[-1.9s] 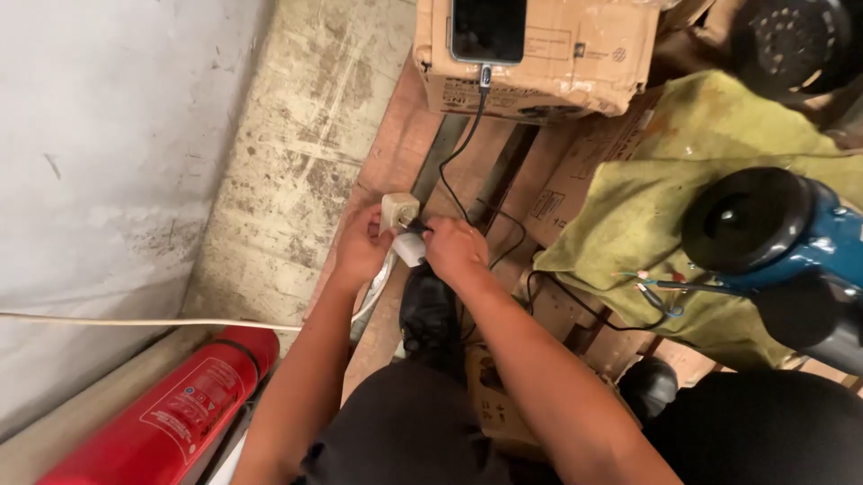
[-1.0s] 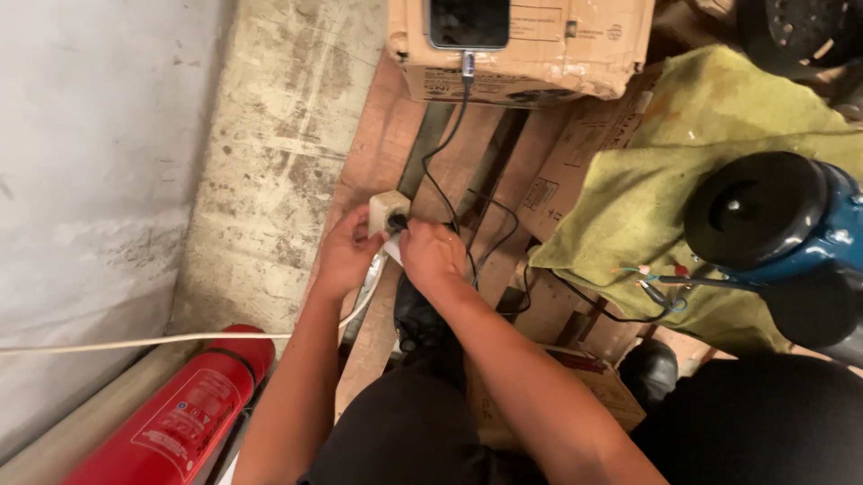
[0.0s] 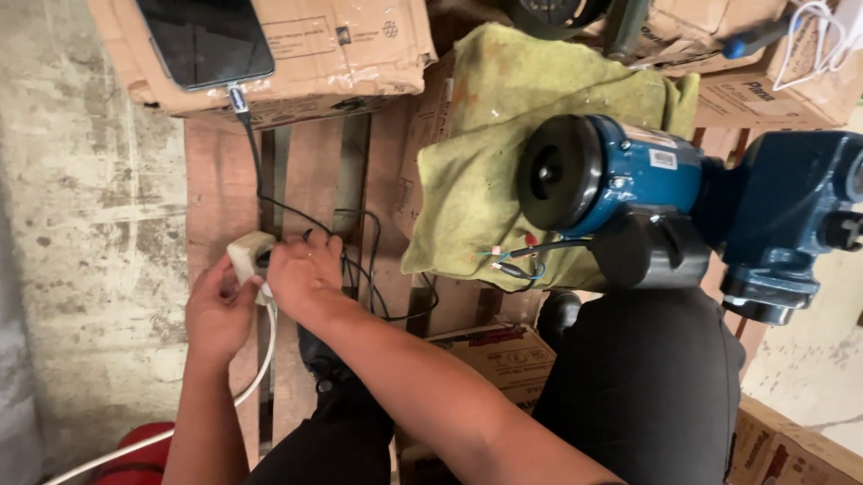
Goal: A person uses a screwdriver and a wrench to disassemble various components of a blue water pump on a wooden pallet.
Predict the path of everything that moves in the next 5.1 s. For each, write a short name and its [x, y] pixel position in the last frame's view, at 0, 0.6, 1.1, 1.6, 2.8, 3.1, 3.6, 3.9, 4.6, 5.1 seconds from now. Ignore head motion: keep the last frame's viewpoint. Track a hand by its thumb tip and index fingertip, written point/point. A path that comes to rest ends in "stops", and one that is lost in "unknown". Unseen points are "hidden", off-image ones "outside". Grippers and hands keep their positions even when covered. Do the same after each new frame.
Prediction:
black power plug with cord: [264, 259] [263, 262] [260, 262] [262, 264] [264, 259] [261, 260] [324, 254] [331, 258] [346, 266] [346, 266]
cream power strip with white charger: [254, 261] [251, 264] [248, 263] [250, 264] [255, 262] [254, 261] [274, 274] stops
blue water pump: [694, 209] [694, 209] [694, 209] [694, 209] [694, 209] [694, 209] [694, 209] [694, 209] [702, 220] [712, 224]
black plastic cooling fan: [557, 172] [557, 172] [557, 172] [557, 172] [557, 172] [557, 172] [557, 172] [557, 172] [557, 172] [563, 148]
left hand: [257, 278]/[229, 254] [253, 283]/[226, 261] [250, 283]/[223, 263] [253, 283]/[226, 262] [256, 281]/[232, 258] [252, 283]/[227, 260] [233, 289]/[212, 273] [196, 319]/[177, 295] [759, 340]/[629, 299] [760, 271]/[652, 272]
right hand: [275, 248]/[284, 254] [275, 256]/[289, 264] [267, 260]/[282, 264] [271, 268]/[286, 272] [260, 265]/[271, 254] [264, 263]/[273, 256] [306, 301]/[297, 293] [460, 334]/[370, 332] [823, 174]/[810, 133] [840, 220]/[831, 182]

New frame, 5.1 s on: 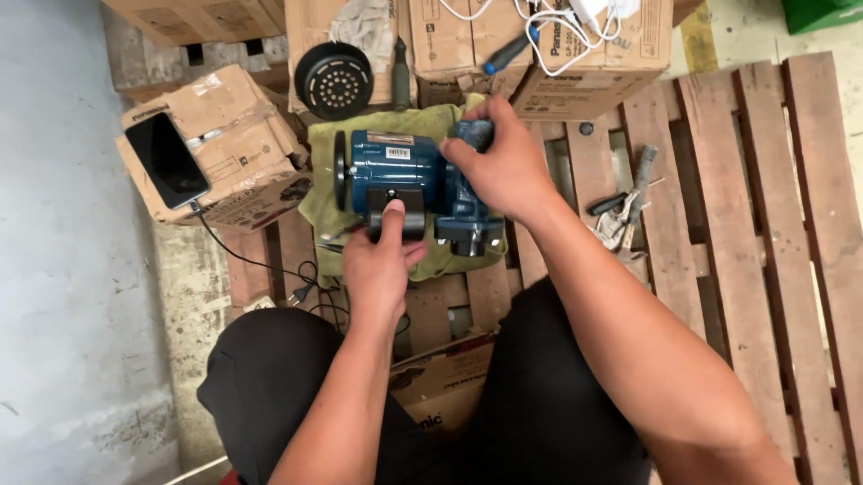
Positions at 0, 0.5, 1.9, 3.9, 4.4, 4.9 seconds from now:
blue water pump: [421, 182] [413, 183] [429, 201] [425, 195] [443, 192] [465, 188]
black plastic cooling fan: [340, 171] [360, 135] [435, 171] [355, 174] [376, 174] [399, 174]
left hand: [398, 197]/[396, 225] [415, 218]/[384, 235] [437, 241]/[416, 215] [430, 216]/[406, 176] unknown
right hand: [443, 150]/[466, 128] [465, 205]/[482, 177] [444, 195]/[440, 119] [605, 297]/[608, 305] [599, 213]/[592, 203] [618, 205]/[626, 190]

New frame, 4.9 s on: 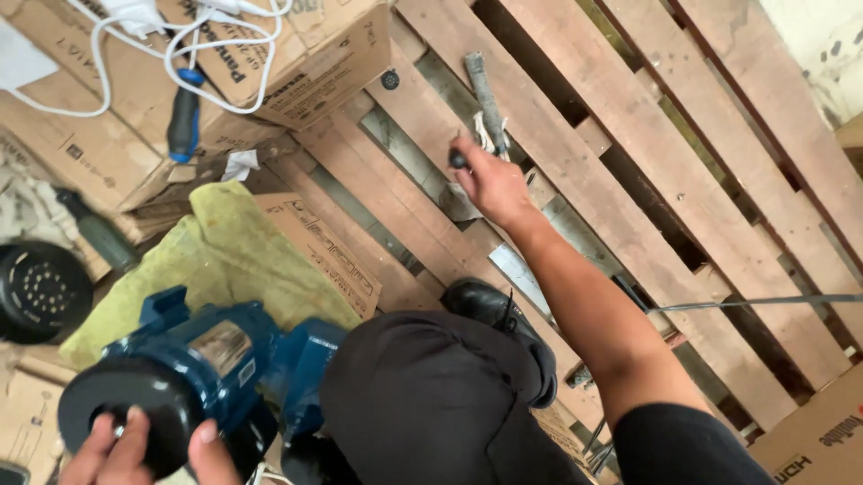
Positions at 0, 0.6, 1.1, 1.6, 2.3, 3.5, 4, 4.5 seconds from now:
blue water pump: [209, 377] [207, 412] [215, 404] [215, 403] [199, 414] [227, 358] [230, 373] [230, 373]
black plastic cooling fan: [124, 415] [97, 433] [101, 426] [101, 429] [96, 449] [126, 370] [94, 374] hidden
black-handled screwdriver: [460, 158] [260, 320] outside outside outside outside outside outside
left hand: [201, 414]/[130, 412] [175, 454]/[47, 435] [157, 466]/[79, 442] [158, 461]/[72, 446] outside/[109, 470] [119, 456]/[133, 434] outside [11, 425]/[31, 436]

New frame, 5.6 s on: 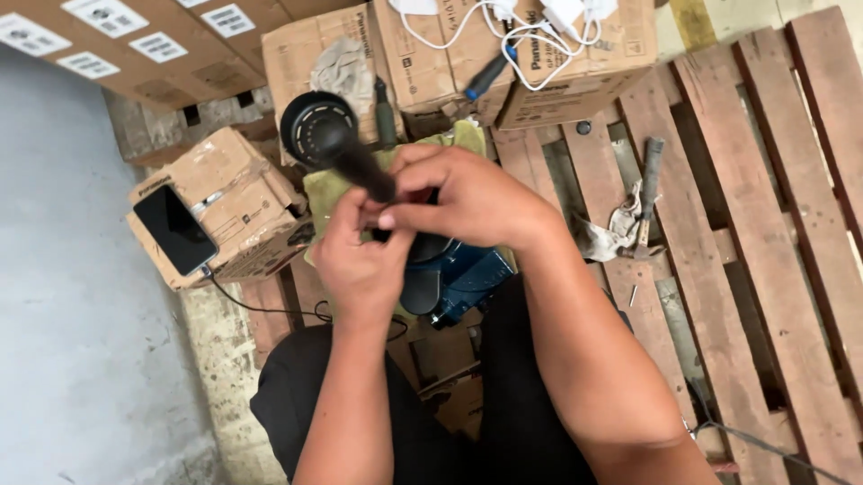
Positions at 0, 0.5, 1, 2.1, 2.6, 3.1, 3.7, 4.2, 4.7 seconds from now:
black plastic cooling fan: [421, 232] [419, 215] [419, 214] [417, 207] [401, 231] [388, 241] [345, 243] [354, 248] [483, 61]
black-handled screwdriver: [361, 164] [406, 74] [402, 131] [400, 91] [445, 70] [387, 86] [351, 116] [371, 101] outside
left hand: [409, 211]/[387, 194] [404, 223]/[405, 193] [387, 205]/[379, 207] [364, 236]/[373, 235] [379, 260]/[417, 245] [325, 275]/[353, 216] [286, 271]/[319, 232] [302, 282]/[328, 260] [296, 249]/[294, 231]
right hand: [380, 222]/[387, 219] [418, 132]/[407, 139] [420, 191]/[437, 176] [399, 152]/[428, 176] [415, 190]/[422, 166] [392, 193]/[412, 193] [345, 200]/[356, 178] [353, 190]/[366, 182] [518, 24]/[537, 59]

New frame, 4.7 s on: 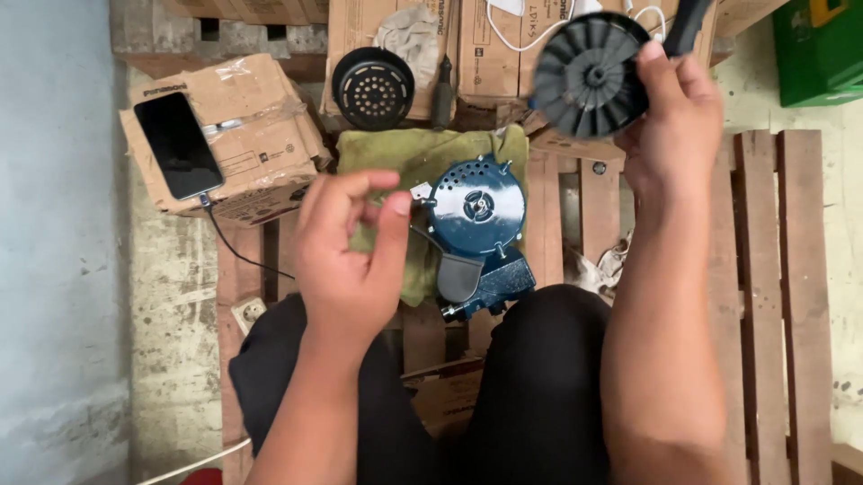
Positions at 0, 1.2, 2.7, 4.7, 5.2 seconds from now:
black power plug with cord: hidden [286, 305] [286, 305] [222, 315] [254, 306]
blue water pump: [479, 236] [488, 237] [444, 208] [465, 196] [465, 196]
black plastic cooling fan: [593, 75] [501, 62] stops
black-handled screwdriver: [685, 27] hidden [506, 53] hidden hidden
left hand: [405, 202]/[400, 183] [480, 324]/[441, 320] [465, 249]/[467, 268] [245, 321]/[237, 312] [259, 314]/[262, 313]
right hand: [645, 52]/[651, 90] [514, 267]/[532, 260] [481, 133]/[518, 124] unknown

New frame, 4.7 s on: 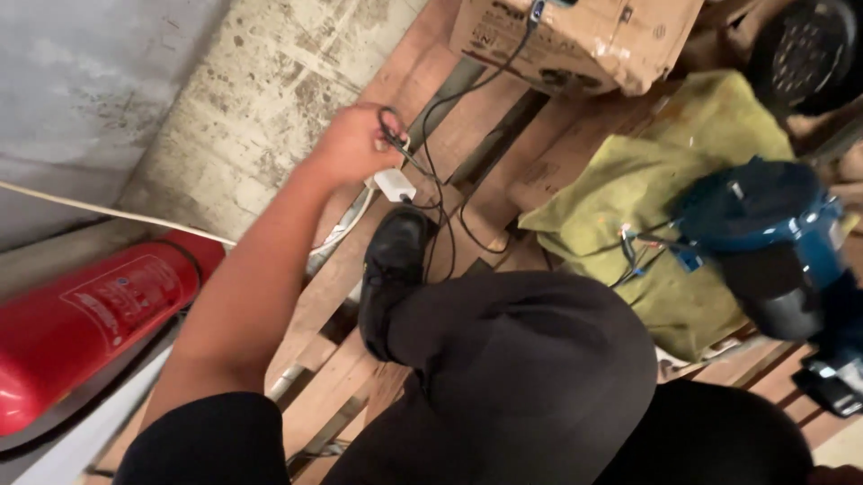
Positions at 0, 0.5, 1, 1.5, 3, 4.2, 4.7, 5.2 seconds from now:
black power plug with cord: [387, 136] [400, 141] [390, 136] [376, 133] [375, 131] [361, 127] [401, 134] hidden
left hand: [399, 159]/[397, 141] [395, 151]/[396, 152] [383, 138]/[380, 139] [367, 138]/[377, 138] [366, 136]/[380, 133] [359, 141]/[358, 131] [399, 166]/[385, 150] outside

